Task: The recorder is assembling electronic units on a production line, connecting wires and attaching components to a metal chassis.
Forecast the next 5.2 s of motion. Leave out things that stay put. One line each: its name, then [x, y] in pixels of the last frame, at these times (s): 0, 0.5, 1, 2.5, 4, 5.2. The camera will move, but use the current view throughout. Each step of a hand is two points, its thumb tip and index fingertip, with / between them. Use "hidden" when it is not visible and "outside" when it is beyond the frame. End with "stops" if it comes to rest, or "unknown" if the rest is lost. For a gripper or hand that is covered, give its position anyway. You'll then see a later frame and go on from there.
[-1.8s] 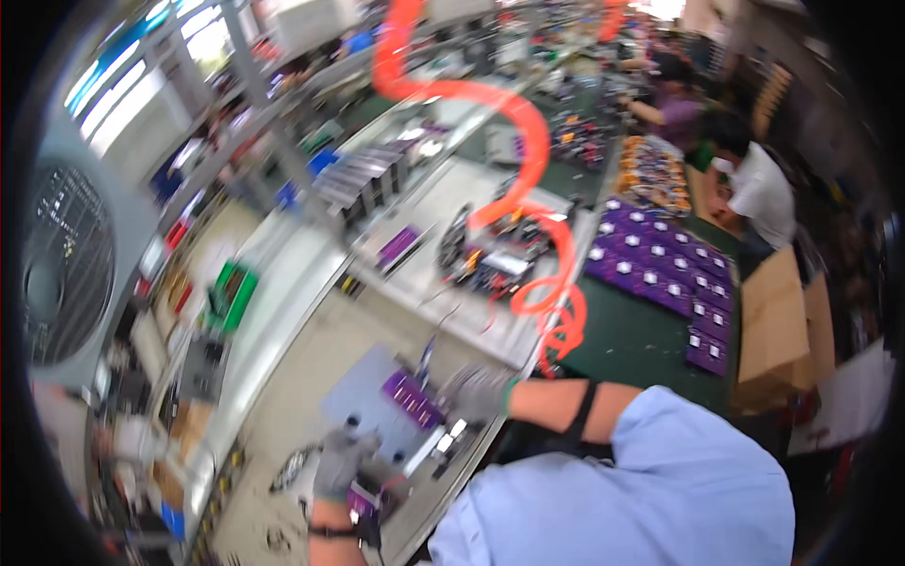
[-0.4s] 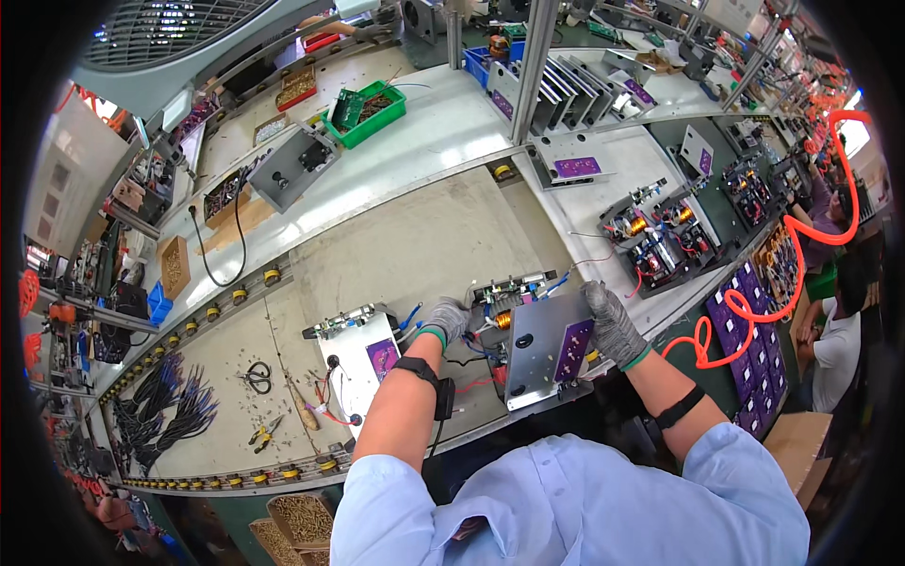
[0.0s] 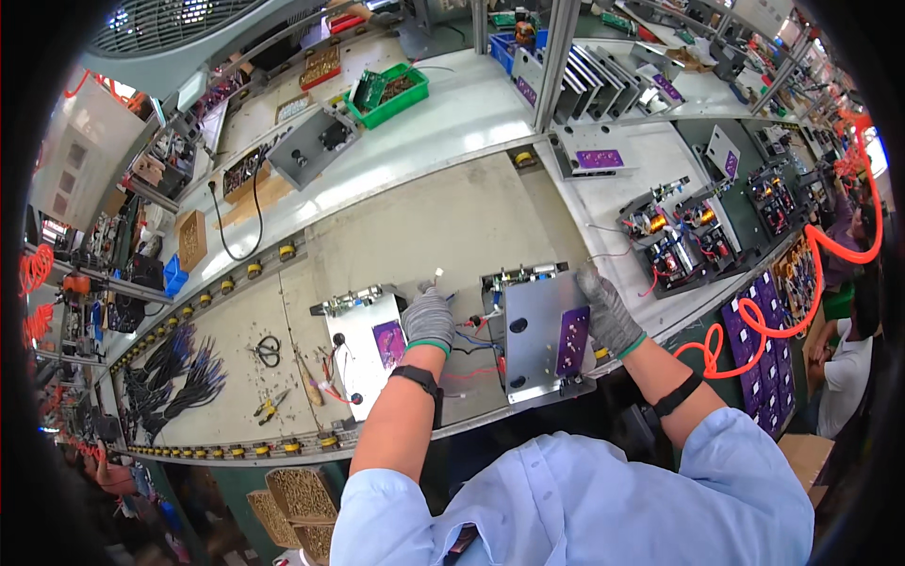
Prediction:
metal chassis cover with purple board: [546, 337] [537, 334] [538, 341] [537, 326] [533, 315] [533, 315]
red and blue wires with pink terminals: [471, 374] [471, 374] [471, 374] hidden [503, 352] [490, 368]
black wire with white connector: [438, 283] [469, 352] [469, 352] [469, 352] [467, 303] [464, 346]
left hand: [434, 307]/[429, 296] [485, 273]/[474, 259] [538, 279]/[526, 269] [525, 403]/[524, 367] [502, 336]/[509, 340] [509, 371]/[511, 365]
right hand: [582, 275]/[562, 283] [563, 278]/[557, 287] [555, 285]/[549, 293] [573, 330]/[574, 326] [501, 330]/[507, 319] [489, 382]/[488, 361]

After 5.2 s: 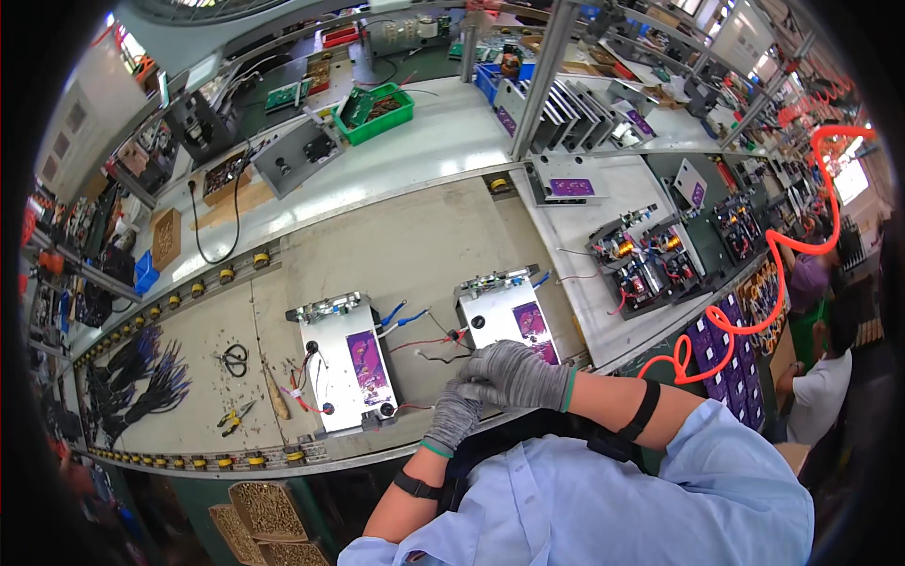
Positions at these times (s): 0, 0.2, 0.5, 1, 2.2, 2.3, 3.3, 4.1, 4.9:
red and blue wires with pink terminals: [467, 379] [472, 374] [486, 382] [473, 381] [473, 388] [474, 386] [480, 370] [470, 378] [482, 375]
left hand: [484, 383]/[487, 379] [489, 383]/[491, 369] [492, 393]/[490, 372] [486, 389]/[476, 390] [481, 398]/[478, 394] [482, 395]/[479, 392] [487, 383]/[482, 373] [459, 382]/[458, 380] [474, 380]/[473, 377]
right hand: [469, 388]/[469, 368] [475, 388]/[478, 370] [499, 386]/[492, 382] [480, 378]/[483, 379] [474, 384]/[481, 385] [476, 381]/[482, 382] [491, 377]/[494, 378] [530, 358]/[533, 353] [516, 383]/[522, 359]

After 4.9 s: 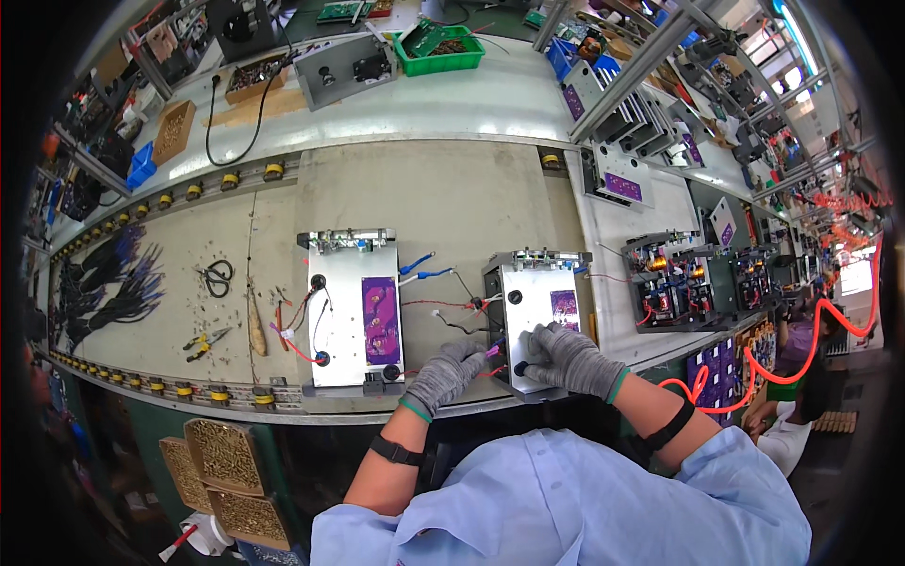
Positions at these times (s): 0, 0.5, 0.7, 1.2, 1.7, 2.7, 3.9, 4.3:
red and blue wires with pink terminals: [493, 355] [508, 377] [512, 376] [523, 371] [526, 369] [537, 361] hidden [529, 367]
black wire with white connector: [457, 324] [457, 324] [457, 324] [457, 324] [457, 324] [457, 324] [474, 298] [482, 312]
left hand: [485, 359]/[482, 354] [509, 374]/[512, 372] [510, 377]/[514, 374] [512, 379]/[516, 377] [511, 371]/[512, 370] [534, 371]/[523, 359] [472, 282]/[492, 297] [491, 313]/[493, 323]
right hand: [531, 373]/[541, 348] [541, 384]/[532, 341] [541, 386]/[531, 338] [539, 388]/[529, 343] [535, 382]/[527, 344] [549, 376]/[551, 365] [504, 408]/[498, 392] [517, 323]/[514, 307]

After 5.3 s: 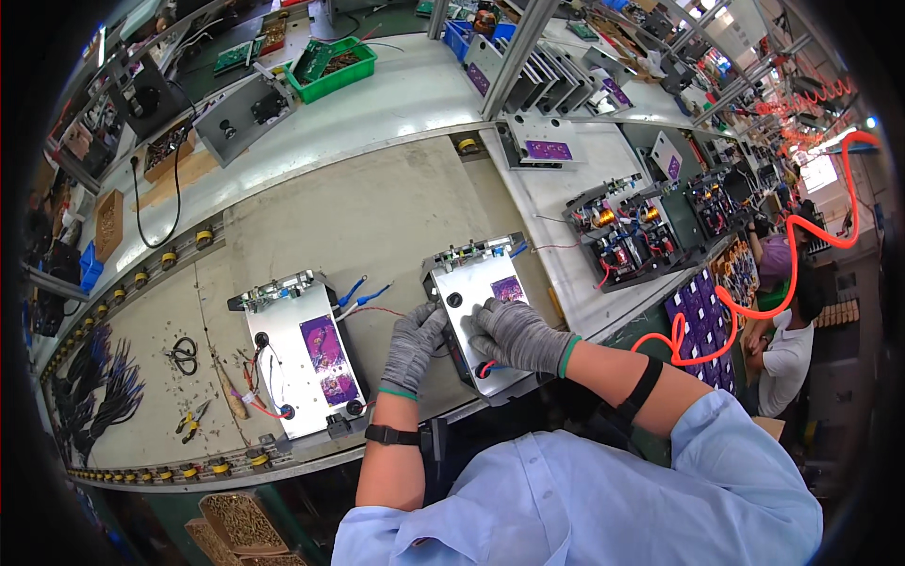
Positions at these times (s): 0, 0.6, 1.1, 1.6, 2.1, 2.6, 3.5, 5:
black wire with white connector: [438, 348] hidden hidden hidden hidden hidden [415, 340] [445, 314]
left hand: [440, 310]/[445, 308] [438, 312]/[449, 320] [427, 310]/[444, 305] [420, 305]/[430, 312] [439, 318]/[440, 324] [441, 319]/[441, 326] [411, 339]/[417, 344] [444, 296]/[447, 304]
right hand: [476, 343]/[477, 319] [474, 344]/[478, 329] [461, 345]/[464, 326] [454, 344]/[457, 326] [465, 346]/[472, 330] [468, 347]/[471, 328] [466, 345]/[472, 327] [473, 348]/[480, 320]

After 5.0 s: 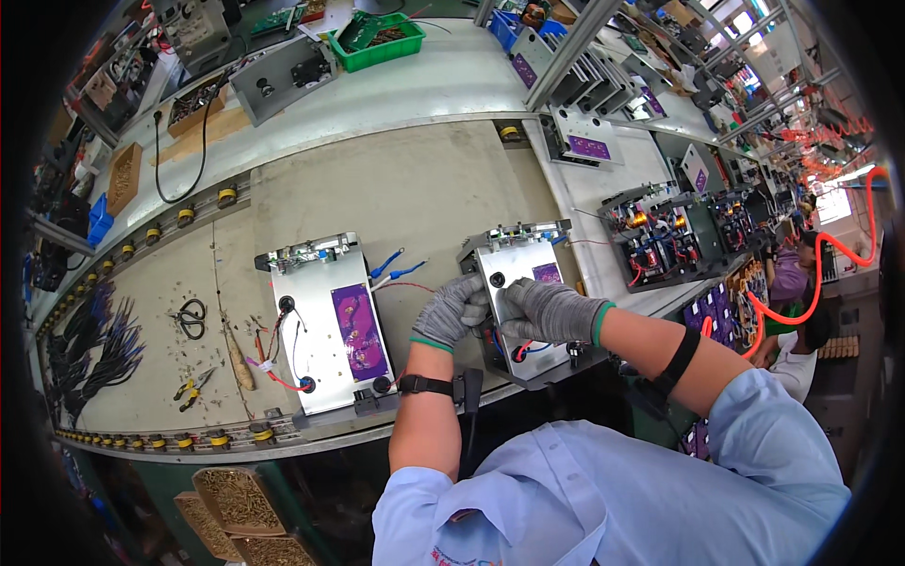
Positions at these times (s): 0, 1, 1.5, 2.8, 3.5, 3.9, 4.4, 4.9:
black wire with white connector: [484, 294] [476, 318] [472, 301] [487, 291] [486, 295] [488, 293] [486, 298] [491, 301]
left hand: [482, 276]/[483, 285] [473, 280]/[479, 288] [431, 250]/[438, 248] [473, 272]/[466, 284] [474, 269]/[470, 280] [478, 268]/[472, 277] [478, 263]/[475, 277] [461, 297]/[463, 291]
right hand: [508, 331]/[516, 304] [498, 332]/[505, 309] [486, 279]/[499, 286] [503, 332]/[508, 321] [499, 335]/[501, 325] [500, 336]/[503, 325] stops

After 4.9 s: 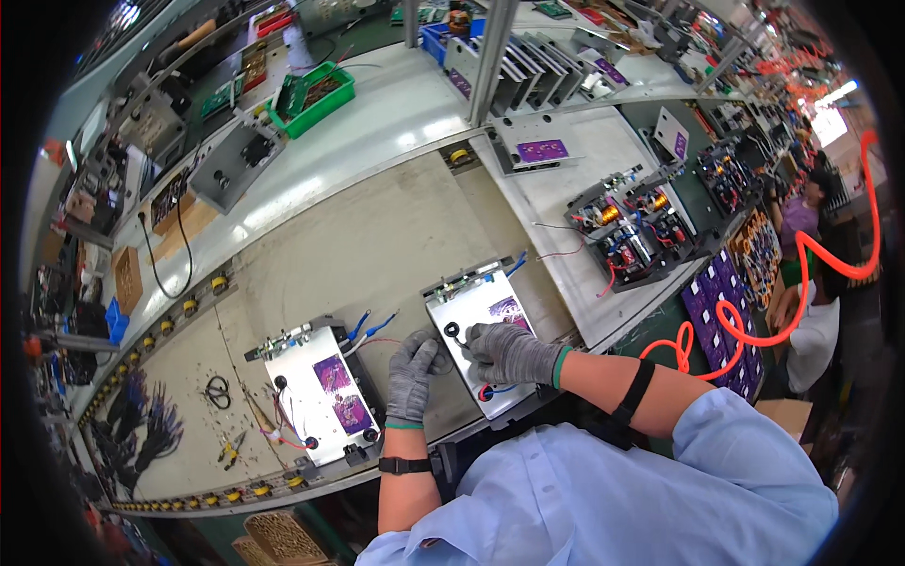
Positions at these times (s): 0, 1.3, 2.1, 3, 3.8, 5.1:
metal chassis cover with purple board: [485, 340] [490, 348] [490, 341] [500, 342] [488, 346] [466, 362]
red and blue wires with pink terminals: [491, 391] [491, 391] [491, 391] [479, 401] [441, 402] [446, 389]
black wire with white connector: [460, 341] [449, 326] [470, 327] [455, 364] [433, 367] [433, 367]
left hand: [432, 341]/[435, 334] [442, 334]/[451, 334] [506, 392]/[480, 352] [467, 356]/[459, 360] [408, 386]/[421, 403] [292, 415]/[305, 415]
right hand: [479, 371]/[480, 360] [454, 330]/[467, 319] [485, 286]/[490, 296] [501, 418]/[497, 398] [484, 418]/[484, 410] [474, 461]/[478, 450]

